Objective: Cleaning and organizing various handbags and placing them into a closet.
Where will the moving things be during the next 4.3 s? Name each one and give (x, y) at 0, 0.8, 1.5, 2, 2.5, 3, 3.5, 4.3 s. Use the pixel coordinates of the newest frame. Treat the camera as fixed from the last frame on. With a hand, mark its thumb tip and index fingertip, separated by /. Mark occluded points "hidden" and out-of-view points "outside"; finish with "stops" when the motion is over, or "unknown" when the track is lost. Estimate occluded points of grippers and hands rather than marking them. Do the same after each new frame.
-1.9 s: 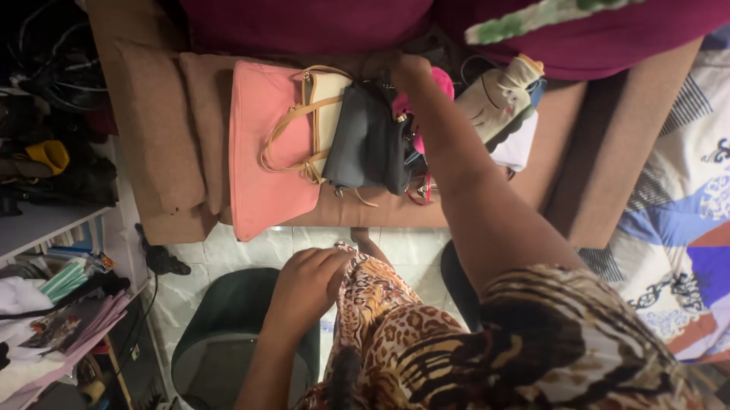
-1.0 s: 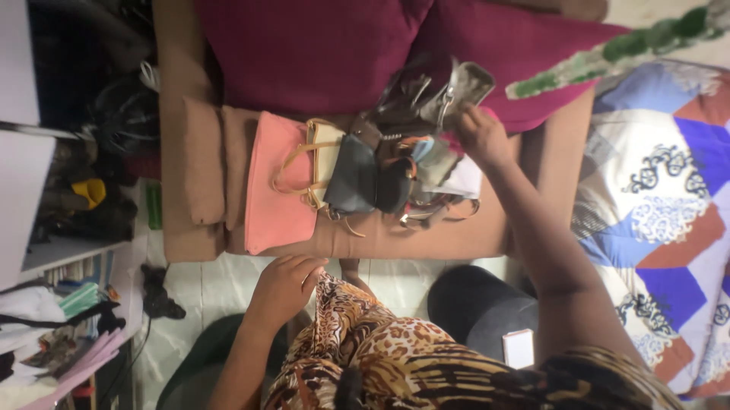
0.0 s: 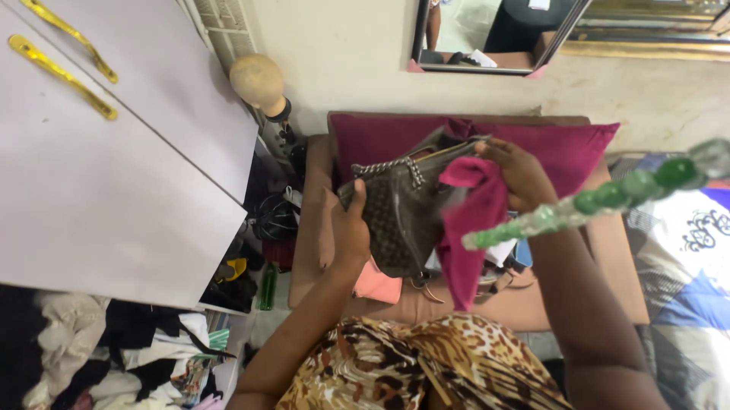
pink cleaning cloth: (473, 216) (436, 224) (428, 182) (488, 144) (491, 181) (536, 221) (551, 196) (476, 222)
dark brown patterned handbag with chain straps: (405, 211) (397, 175) (399, 205) (422, 204) (425, 224) (455, 244) (453, 227) (386, 237)
left hand: (357, 185)/(371, 197) (356, 185)/(359, 173) (345, 195)/(362, 174) (334, 204)/(376, 175) (349, 214)/(388, 166) (379, 262)/(396, 214) (425, 268)/(418, 235) (424, 268)/(442, 252)
right hand: (483, 145)/(474, 142) (413, 265)/(415, 255) (430, 206)/(440, 162) (470, 162)/(493, 138) (466, 162)/(479, 136) (515, 201)/(516, 177) (547, 150)/(553, 141) (425, 186)/(416, 191)

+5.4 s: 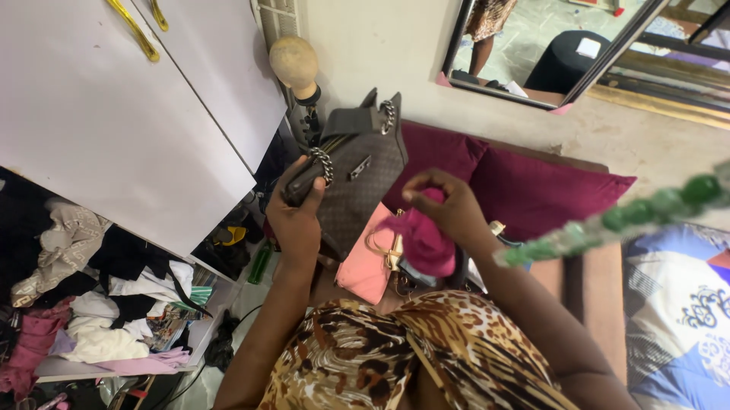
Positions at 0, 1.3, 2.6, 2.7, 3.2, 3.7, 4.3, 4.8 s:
pink cleaning cloth: (422, 239) (440, 215) (436, 218) (438, 213) (494, 136) (436, 147) (459, 183) (438, 221)
dark brown patterned handbag with chain straps: (356, 173) (369, 200) (380, 183) (381, 179) (378, 180) (372, 172) (363, 187) (332, 220)
left hand: (321, 180)/(306, 160) (340, 173)/(332, 156) (362, 182)/(356, 148) (360, 177)/(354, 145) (331, 166)/(334, 161) (334, 171)/(333, 152) (292, 169)/(293, 157) (277, 195)/(275, 179)
right hand: (405, 202)/(404, 195) (401, 177)/(402, 166) (401, 177)/(462, 121) (404, 173)/(471, 120) (521, 100)/(533, 90) (437, 143)/(446, 133) (464, 144)/(464, 134) (436, 223)/(412, 204)

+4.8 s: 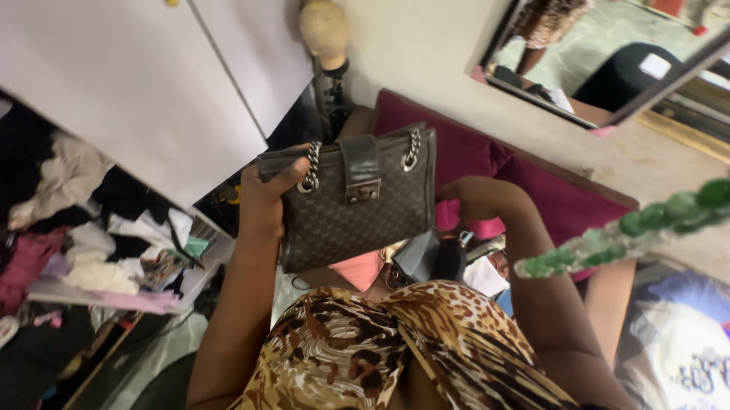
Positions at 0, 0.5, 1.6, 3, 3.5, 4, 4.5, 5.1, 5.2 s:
pink cleaning cloth: (462, 219) hidden (132, 189) outside outside (213, 226) (360, 304) (402, 288) (409, 280)
dark brown patterned handbag with chain straps: (356, 199) (287, 216) outside hidden hidden hidden hidden hidden hidden
left hand: (305, 165)/(306, 148) (182, 204)/(197, 192) outside outside outside outside/(14, 183) (256, 183)/(264, 184) (381, 221)/(381, 223) (382, 222)/(381, 224)
right hand: (460, 221)/(438, 197) (371, 173)/(342, 170) (93, 203)/(78, 184) outside outside (210, 172)/(207, 162) (368, 276)/(371, 269) (396, 263)/(406, 248) (390, 256)/(399, 242)

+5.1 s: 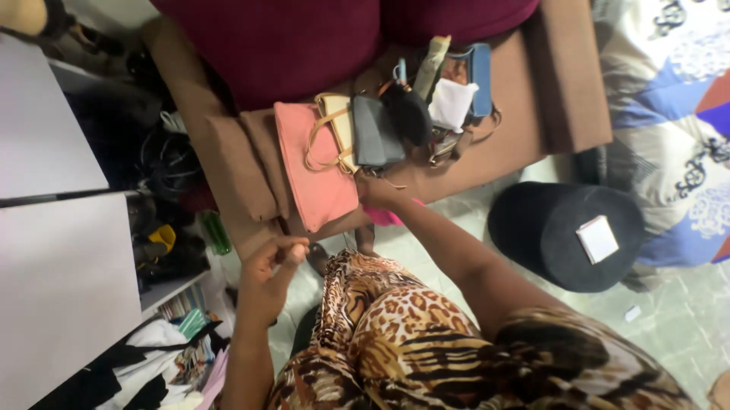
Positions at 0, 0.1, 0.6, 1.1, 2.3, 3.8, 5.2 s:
pink cleaning cloth: (386, 212) (385, 193) (348, 187) (330, 195) (357, 314) (103, 406) hidden
cream handbag with tan straps: (338, 129) (338, 129) (338, 129) (338, 129) (316, 147) (65, 328) hidden
left hand: (303, 253)/(305, 245) (306, 248)/(308, 242) (288, 241)/(290, 236) (295, 241)/(298, 236) (242, 307)/(117, 292) outside unknown
right hand: (361, 195)/(357, 171) (350, 188)/(346, 164) (333, 157)/(337, 158) (308, 183)/(313, 160) (310, 265)/(252, 229) (2, 407)/(2, 382) unknown

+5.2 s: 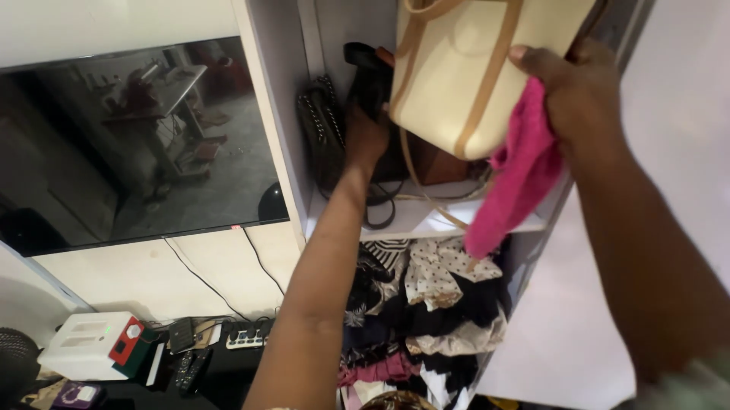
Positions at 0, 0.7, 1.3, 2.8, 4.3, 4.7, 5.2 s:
pink cleaning cloth: (519, 171) (408, 188) (401, 173) (397, 182) outside outside outside
cream handbag with tan straps: (473, 68) (386, 83) (376, 81) (380, 90) hidden hidden hidden
left hand: (386, 108)/(356, 96) (399, 139)/(392, 134) (349, 140)/(304, 113) (380, 150)/(362, 95) outside outside outside
right hand: (518, 60)/(525, 51) (395, 81)/(411, 67) (393, 80)/(419, 67) (386, 100)/(403, 102) outside outside outside

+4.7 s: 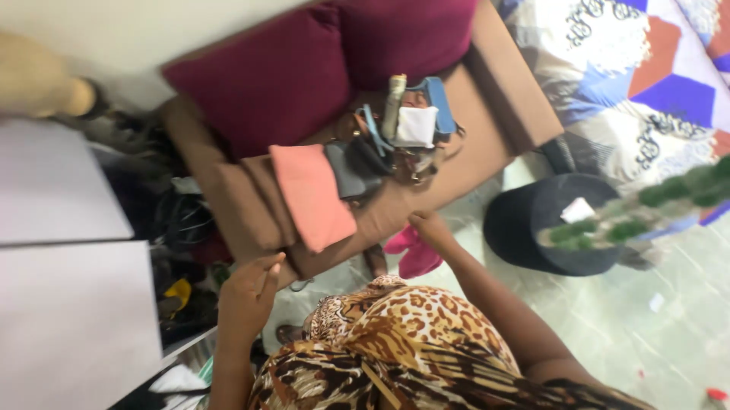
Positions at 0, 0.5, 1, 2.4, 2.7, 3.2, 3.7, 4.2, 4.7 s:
pink cleaning cloth: (415, 252) (411, 188) (381, 176) (431, 173) (372, 147) (417, 212) (457, 87) (450, 15) (427, 92)
plain charcoal leather handbag: (356, 169) (356, 169) (359, 150) (312, 141) (325, 148) (345, 108) (394, 141) (410, 147) (349, 120)
left hand: (276, 267)/(280, 256) (362, 181)/(364, 177) (355, 187)/(356, 181) (282, 207)/(271, 186) (298, 235)/(297, 205) (327, 203)/(336, 190) (395, 192)/(396, 183) (420, 210)/(419, 196) (374, 208)/(368, 180)
right hand: (411, 217)/(411, 224) (384, 184)/(392, 177) (378, 157)/(384, 160) (461, 142)/(465, 114) (368, 169)/(369, 151) (405, 213)/(409, 194) (438, 127)/(431, 121) (437, 25)/(444, 8) (452, 61)/(425, 35)

